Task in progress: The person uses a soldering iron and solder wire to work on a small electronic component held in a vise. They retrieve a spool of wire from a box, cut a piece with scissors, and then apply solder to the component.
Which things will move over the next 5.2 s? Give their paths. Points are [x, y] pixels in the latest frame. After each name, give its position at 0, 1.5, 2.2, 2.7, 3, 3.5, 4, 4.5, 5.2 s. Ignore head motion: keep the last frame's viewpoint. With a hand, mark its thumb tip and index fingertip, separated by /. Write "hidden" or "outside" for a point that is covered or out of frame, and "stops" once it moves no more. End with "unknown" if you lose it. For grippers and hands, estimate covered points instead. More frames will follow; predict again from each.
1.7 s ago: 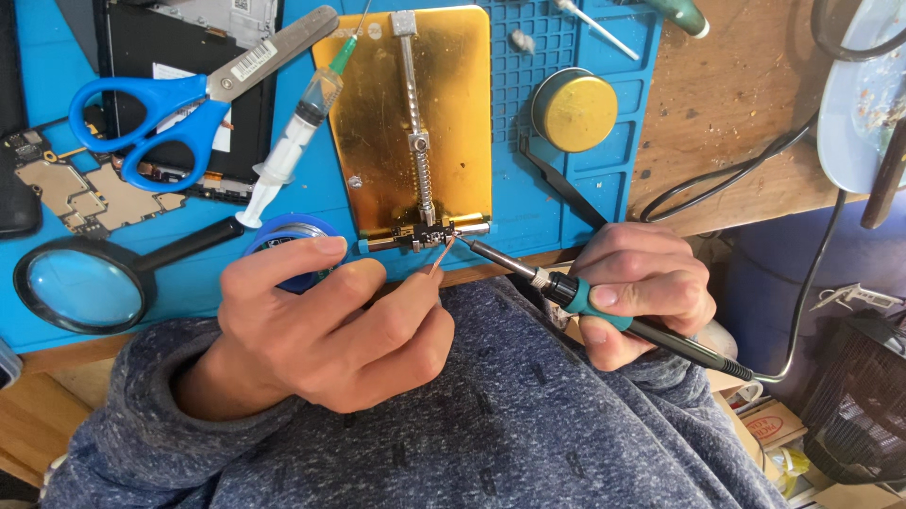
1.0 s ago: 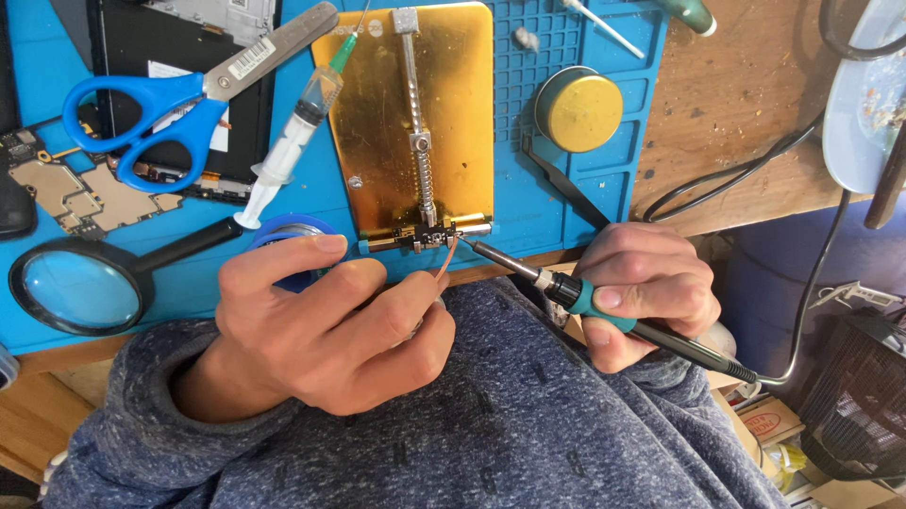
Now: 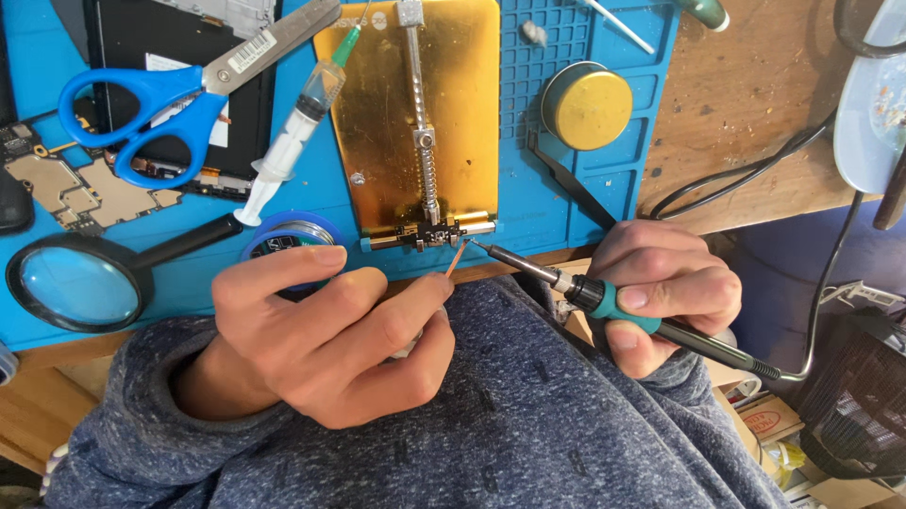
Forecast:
black and teal soldering iron: [606, 301] [588, 297] [589, 295] [588, 295] [591, 295] [589, 294] [590, 295] [589, 295] [625, 297]
left hand: [429, 326]/[432, 335] [454, 281]/[444, 316] [451, 289]/[441, 310] [451, 288]/[443, 308] [454, 286]/[442, 311] [455, 290]/[448, 308] [456, 283]/[443, 309] [449, 284]/[440, 310] [454, 314]/[451, 322]
right hand: [621, 326]/[641, 303] [598, 325]/[617, 298] [599, 328]/[616, 295] [599, 327]/[619, 296] [601, 326]/[619, 295] [601, 326]/[618, 295] [601, 326]/[618, 295] [600, 323]/[622, 296] [641, 322]/[668, 297]

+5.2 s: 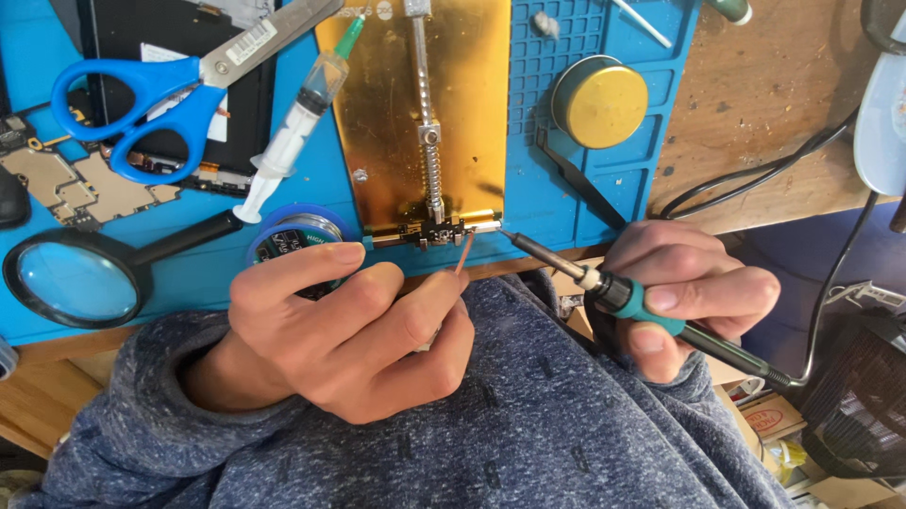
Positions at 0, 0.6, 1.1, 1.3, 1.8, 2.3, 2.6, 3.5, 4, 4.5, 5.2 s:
black and teal soldering iron: [633, 301] [603, 301] stops
left hand: [455, 318]/[452, 325] [459, 317]/[450, 327] [465, 323]/[461, 324] [457, 321]/[450, 328] [466, 314]/[454, 326] [469, 316]/[458, 326] [472, 309]/[457, 326] stops
right hand: [648, 328]/[677, 302] [619, 328]/[640, 305] [612, 330]/[632, 301] stops

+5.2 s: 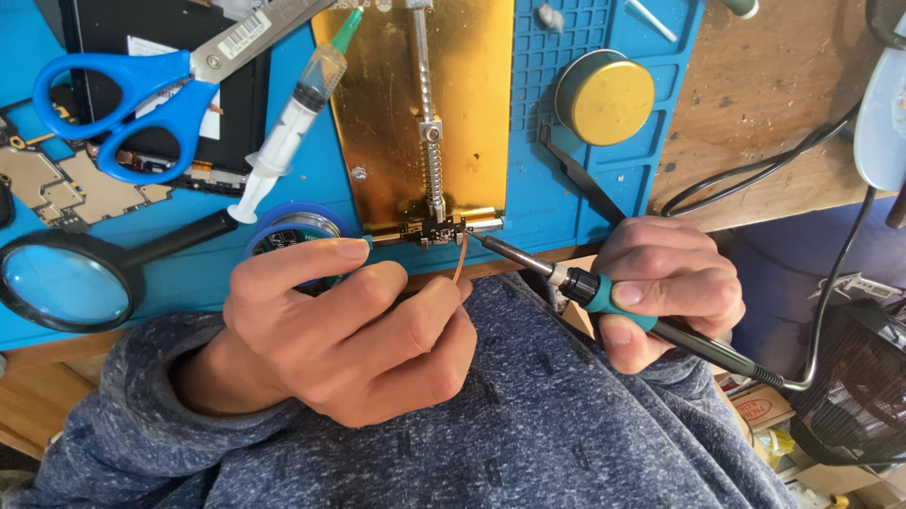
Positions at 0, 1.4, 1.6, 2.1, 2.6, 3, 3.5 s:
black and teal soldering iron: [602, 294] [638, 293] [645, 296] [648, 302] [650, 305] [639, 314] [638, 324]
copper desoldering wick: [462, 257] [464, 272] [466, 275] [462, 282] [459, 283] [440, 337] [157, 481]
left hand: [477, 304]/[460, 322] [464, 341]/[467, 340] [467, 352]/[474, 348] [460, 362]/[466, 355] [455, 344]/[451, 352] [413, 382]/[434, 392] [253, 476]/[181, 401]
right hand: [616, 324]/[631, 295] [662, 315]/[686, 294] [666, 318]/[693, 295] [671, 324]/[696, 296] [670, 326]/[693, 301] [659, 339]/[683, 309] [658, 354]/[677, 317]

